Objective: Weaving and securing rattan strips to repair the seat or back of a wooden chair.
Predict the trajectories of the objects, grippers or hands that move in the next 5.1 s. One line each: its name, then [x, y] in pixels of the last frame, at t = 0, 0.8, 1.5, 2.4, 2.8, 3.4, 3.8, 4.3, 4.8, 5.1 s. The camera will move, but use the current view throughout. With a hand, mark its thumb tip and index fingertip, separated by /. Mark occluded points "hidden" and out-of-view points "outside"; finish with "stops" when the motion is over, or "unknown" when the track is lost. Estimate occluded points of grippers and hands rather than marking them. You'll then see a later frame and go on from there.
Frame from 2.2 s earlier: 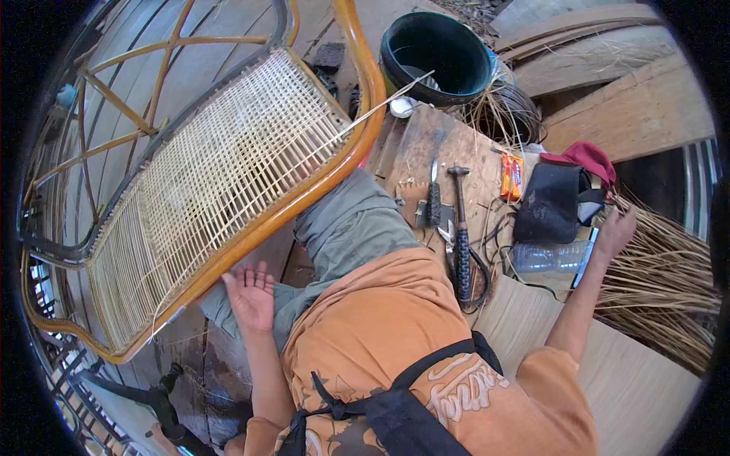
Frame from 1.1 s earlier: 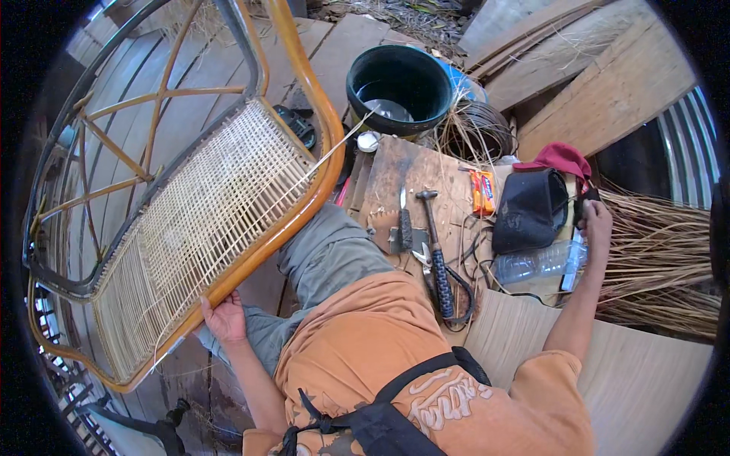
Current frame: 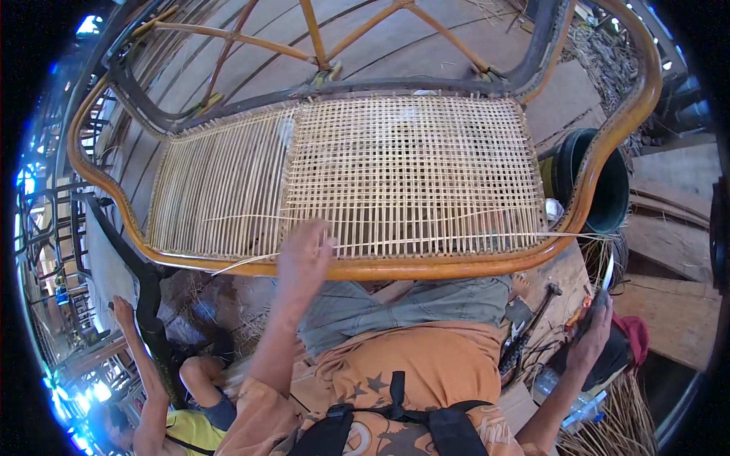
black-handled knife: [601, 294] [488, 227] [510, 207] [490, 215] [482, 212] [498, 213] [519, 219] [521, 211] [491, 230] [486, 213]
thin rattan strip: [285, 218] [302, 218] [292, 221] [293, 215] [294, 217] [291, 216] [292, 216] [295, 214] [285, 214] [285, 214]
left hand: [330, 241]/[322, 225] [294, 211]/[285, 210] [283, 210]/[279, 210] [456, 214]/[458, 208] [459, 211]/[459, 205] [472, 213]/[476, 207] [482, 208]/[481, 206] [487, 213]/[489, 209] [453, 256]/[441, 225] [459, 256]/[436, 226]
right hand: [601, 304]/[600, 293] [481, 228]/[489, 227] [510, 209]/[517, 208] [499, 213]/[501, 213] [494, 210]/[494, 214] [511, 215]/[513, 219] [527, 220]/[528, 220] [526, 212]/[530, 213] [496, 227]/[502, 227] [490, 210]/[495, 210]

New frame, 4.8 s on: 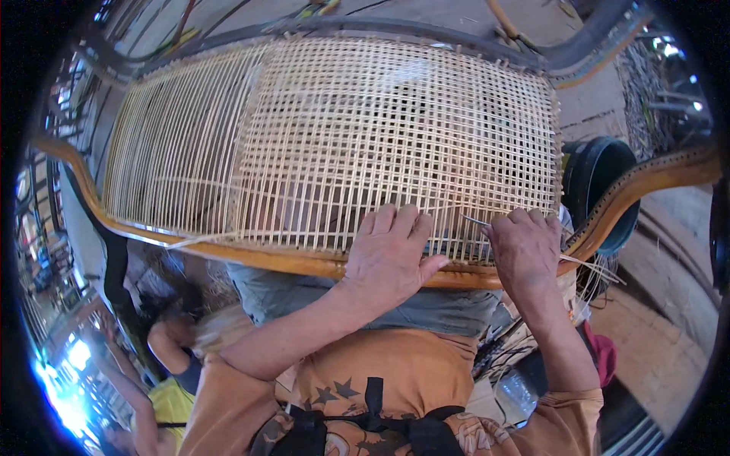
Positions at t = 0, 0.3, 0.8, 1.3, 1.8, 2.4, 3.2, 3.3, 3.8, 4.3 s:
black-handled knife: [485, 226] [480, 206] [475, 215] [465, 206] [442, 215] [418, 201] [396, 195] [388, 199] [401, 210] [355, 208]
left hand: [436, 260]/[427, 219] [444, 258]/[421, 217] [450, 250]/[425, 211] [449, 246]/[425, 206] [400, 248]/[383, 213] [409, 236]/[386, 201] [363, 227]/[339, 191] [363, 225]/[337, 192] [242, 195]/[231, 174] [243, 187]/[230, 193]
right hand: [494, 232]/[501, 233] [491, 208]/[496, 209] [488, 216]/[491, 217] [480, 212]/[480, 213] [446, 218]/[457, 218] [431, 200]/[440, 199] [407, 201]/[414, 199] [402, 204]/[408, 204] [396, 222]/[398, 208] [368, 240]/[372, 237]

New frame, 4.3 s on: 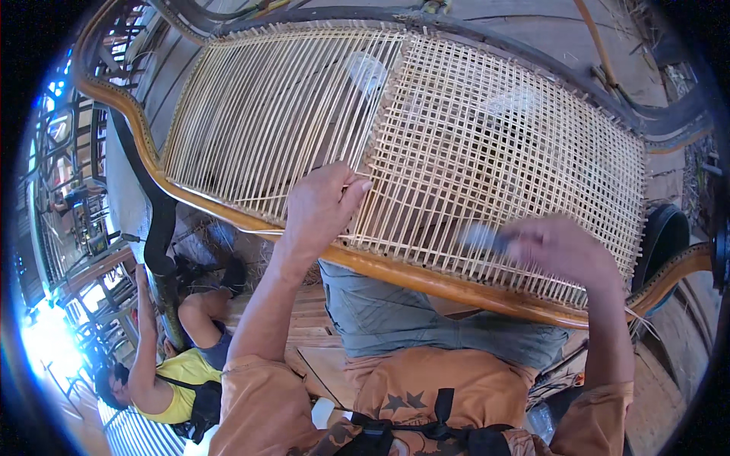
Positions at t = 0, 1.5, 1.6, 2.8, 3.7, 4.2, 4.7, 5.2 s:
black-handled knife: [497, 241] [539, 280] [530, 272] [451, 229] [519, 248] [515, 226] [510, 215] [513, 202]
thin rattan strip: [367, 177] [385, 192] [378, 193] [362, 182] [326, 173] [339, 180] stops
left hand: [366, 185]/[347, 186] [326, 205]/[315, 161] [348, 207]/[341, 169] [362, 176]/[347, 181] [405, 207]/[391, 185] [443, 213]/[427, 189] [442, 212]/[422, 189] [440, 212]/[417, 177]
right hand: [509, 277]/[503, 272] [552, 279]/[547, 275] [543, 272]/[538, 268] [470, 223]/[464, 218] [537, 219]/[513, 221] [516, 224]/[504, 201] [506, 223]/[509, 194] [505, 217]/[510, 192]

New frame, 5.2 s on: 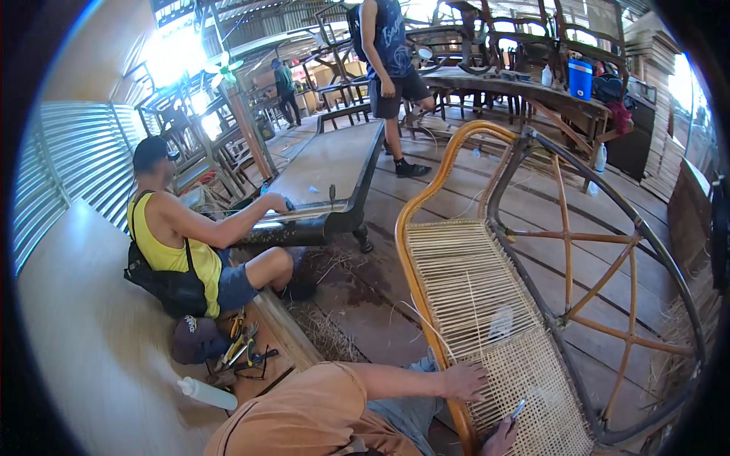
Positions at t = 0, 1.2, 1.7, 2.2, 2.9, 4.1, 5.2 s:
black-handled knife: [512, 418] [514, 413] [518, 414] [525, 428] [508, 444] [513, 419] [505, 438]
left hand: [481, 398]/[486, 378] [487, 398]/[486, 383] [487, 397]/[486, 383] [480, 398]/[473, 389] [484, 401]/[487, 396] [491, 398]/[493, 396] [498, 418]/[501, 417]
right hand: [507, 418]/[511, 417] [510, 421]/[507, 419] [504, 427]/[512, 417] [528, 422]/[530, 420] [506, 439]/[506, 441] [512, 430]/[510, 429] [508, 446]/[505, 446]

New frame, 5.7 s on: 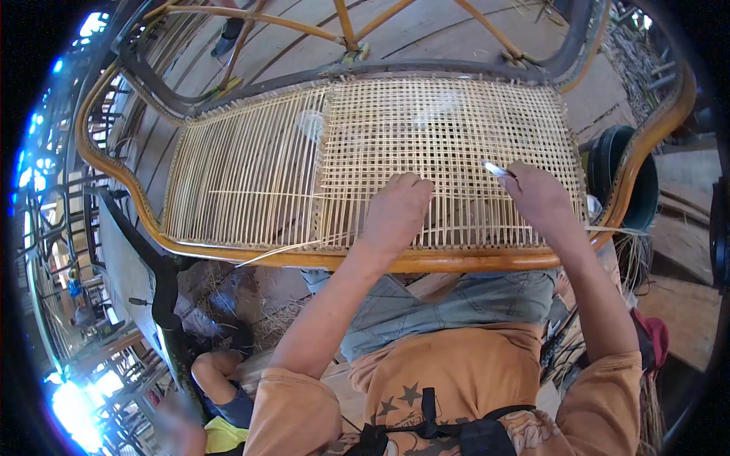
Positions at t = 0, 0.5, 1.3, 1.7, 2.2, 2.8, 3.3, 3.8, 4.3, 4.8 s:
black-handled knife: [505, 176] [473, 212] [484, 207] [513, 218] [500, 210] [417, 194] [409, 191] [391, 188] [388, 197] [375, 188]
left hand: [426, 198]/[426, 193] [447, 202]/[447, 198] [477, 250]/[467, 223] [475, 252]/[466, 223] [471, 252]/[462, 225] [382, 226]/[376, 209] [391, 228]/[375, 204] [325, 200]/[314, 200] [326, 196]/[315, 200] [328, 194]/[315, 199]
right hand: [504, 184]/[513, 191] [485, 232]/[494, 232] [498, 218]/[497, 219] [515, 229]/[524, 236] [509, 217]/[511, 215] [431, 202]/[431, 202] [418, 191]/[419, 191] [404, 194]/[404, 196] [402, 200]/[404, 201] [387, 189]/[389, 190]

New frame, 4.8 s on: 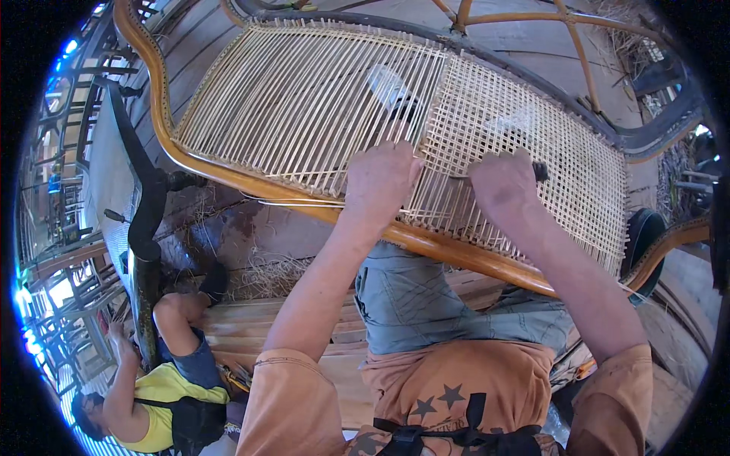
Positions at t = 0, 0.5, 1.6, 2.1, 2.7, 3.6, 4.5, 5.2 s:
black-handled knife: [471, 178] [466, 179] [464, 195] [457, 192] [462, 199] [479, 212] [477, 226] [469, 223]
thin rattan strip: [424, 166] [425, 166] [415, 155] [409, 154] [418, 157] [423, 158] [432, 166] [426, 157]
left hand: [421, 163]/[403, 162] [422, 162]/[402, 163] [432, 172]/[412, 172] [428, 173]/[413, 171] [423, 169]/[412, 168] [438, 169]/[437, 162] [427, 161]/[426, 158] [428, 174]/[433, 170]
right hand: [484, 185]/[483, 186] [482, 186]/[478, 189] [457, 182]/[462, 193] [446, 186]/[455, 195] [445, 188]/[453, 193] [471, 197]/[477, 210] [465, 197]/[461, 217] [455, 186]/[457, 203]

